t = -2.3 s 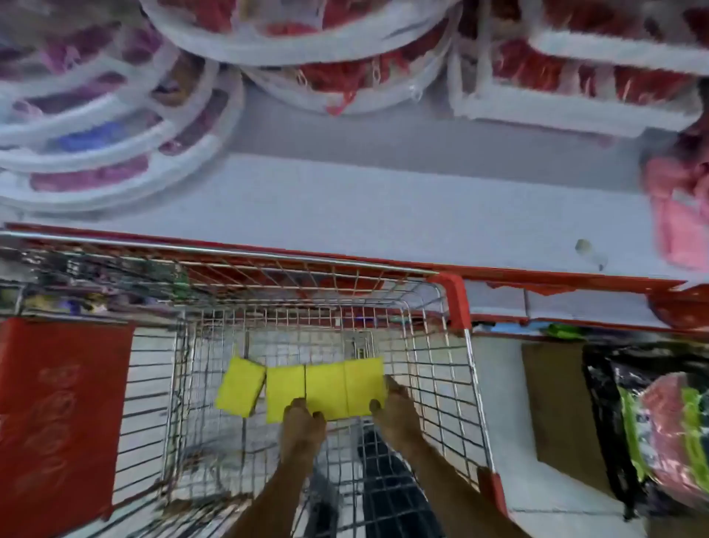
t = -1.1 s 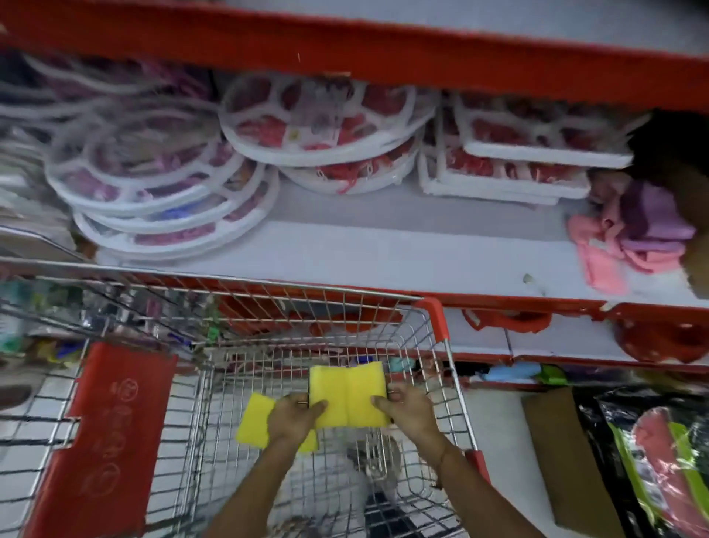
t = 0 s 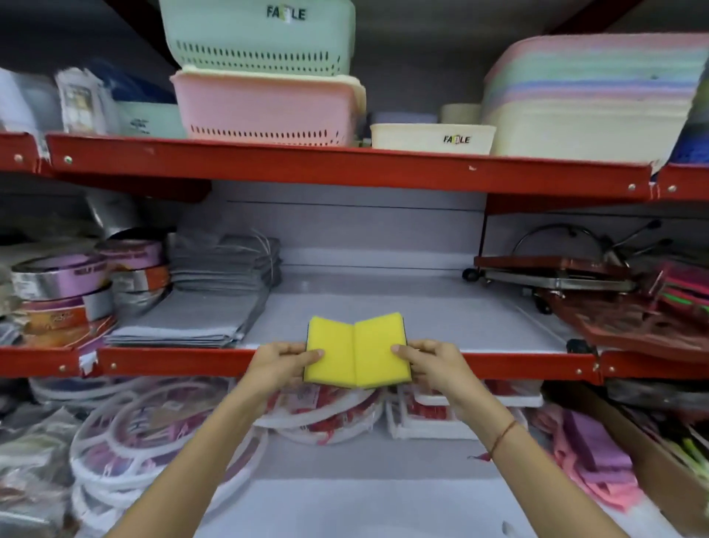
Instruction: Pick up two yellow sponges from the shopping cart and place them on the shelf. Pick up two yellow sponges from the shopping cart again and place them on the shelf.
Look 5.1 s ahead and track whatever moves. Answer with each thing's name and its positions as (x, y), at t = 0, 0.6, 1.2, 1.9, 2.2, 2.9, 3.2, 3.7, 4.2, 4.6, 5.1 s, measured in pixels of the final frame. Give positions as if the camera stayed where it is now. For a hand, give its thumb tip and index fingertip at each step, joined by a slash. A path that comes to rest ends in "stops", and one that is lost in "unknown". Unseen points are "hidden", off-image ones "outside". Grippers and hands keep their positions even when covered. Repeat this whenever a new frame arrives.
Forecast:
yellow sponge: (331, 352) (324, 333) (320, 338) stops
yellow sponge: (381, 349) (372, 336) (362, 336) (369, 337) stops
yellow sponge: outside outside outside outside outside outside outside outside (317, 465) (385, 330) (426, 327)
yellow sponge: outside outside outside outside outside outside outside outside (386, 459) (439, 330) (462, 332)
left hand: (321, 356)/(316, 356) (316, 331)/(305, 336) (292, 337)/(293, 336) outside outside outside outside outside (314, 458)/(303, 465) (379, 325)/(362, 320) (421, 320)/(402, 302)
right hand: (391, 349)/(397, 347) (376, 325)/(390, 331) (369, 336)/(367, 332) outside outside outside outside outside (392, 451)/(393, 450) (444, 319)/(446, 322) (460, 320)/(471, 320)

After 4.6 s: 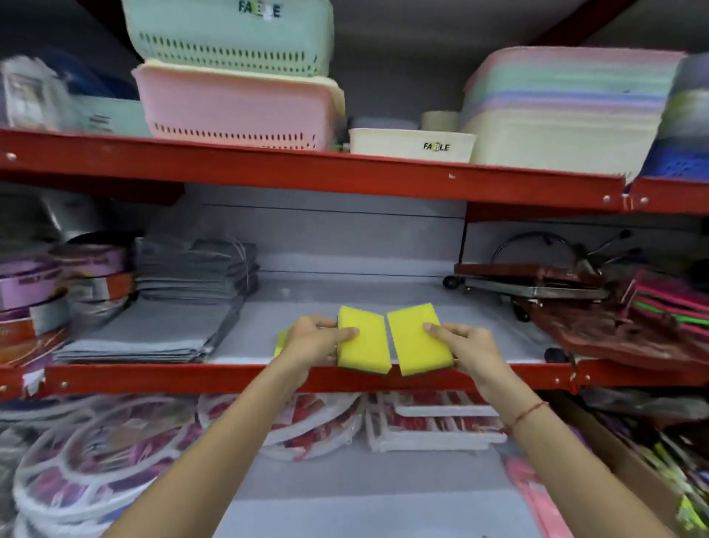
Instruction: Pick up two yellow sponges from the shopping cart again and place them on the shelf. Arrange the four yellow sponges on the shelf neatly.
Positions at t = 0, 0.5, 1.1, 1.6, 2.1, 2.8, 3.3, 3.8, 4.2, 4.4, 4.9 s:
yellow sponge: (282, 343) (282, 343) (282, 343) (305, 346) (312, 348) (305, 349) stops
yellow sponge: (363, 339) (406, 334) (399, 344) (399, 344) (399, 344) (394, 346) stops
yellow sponge: (419, 338) (442, 338) (448, 346) (448, 346) (448, 346) (448, 346) (448, 346) (448, 346) (448, 346) (437, 347) (433, 348)
left hand: (357, 335)/(339, 328) (401, 328)/(381, 309) (345, 313)/(325, 286) (316, 339)/(307, 323) (327, 346)/(317, 331) (348, 337)/(342, 320) (354, 347)/(349, 331) stops
right hand: (424, 328)/(426, 331) (440, 327)/(451, 327) (370, 312)/(380, 287) (332, 338)/(337, 323) (335, 342)/(343, 329) (377, 329)/(382, 316) (383, 344)/(383, 333) (381, 344)/(381, 333) (393, 333)/(393, 319) (429, 331)/(427, 317) (436, 341)/(435, 348)

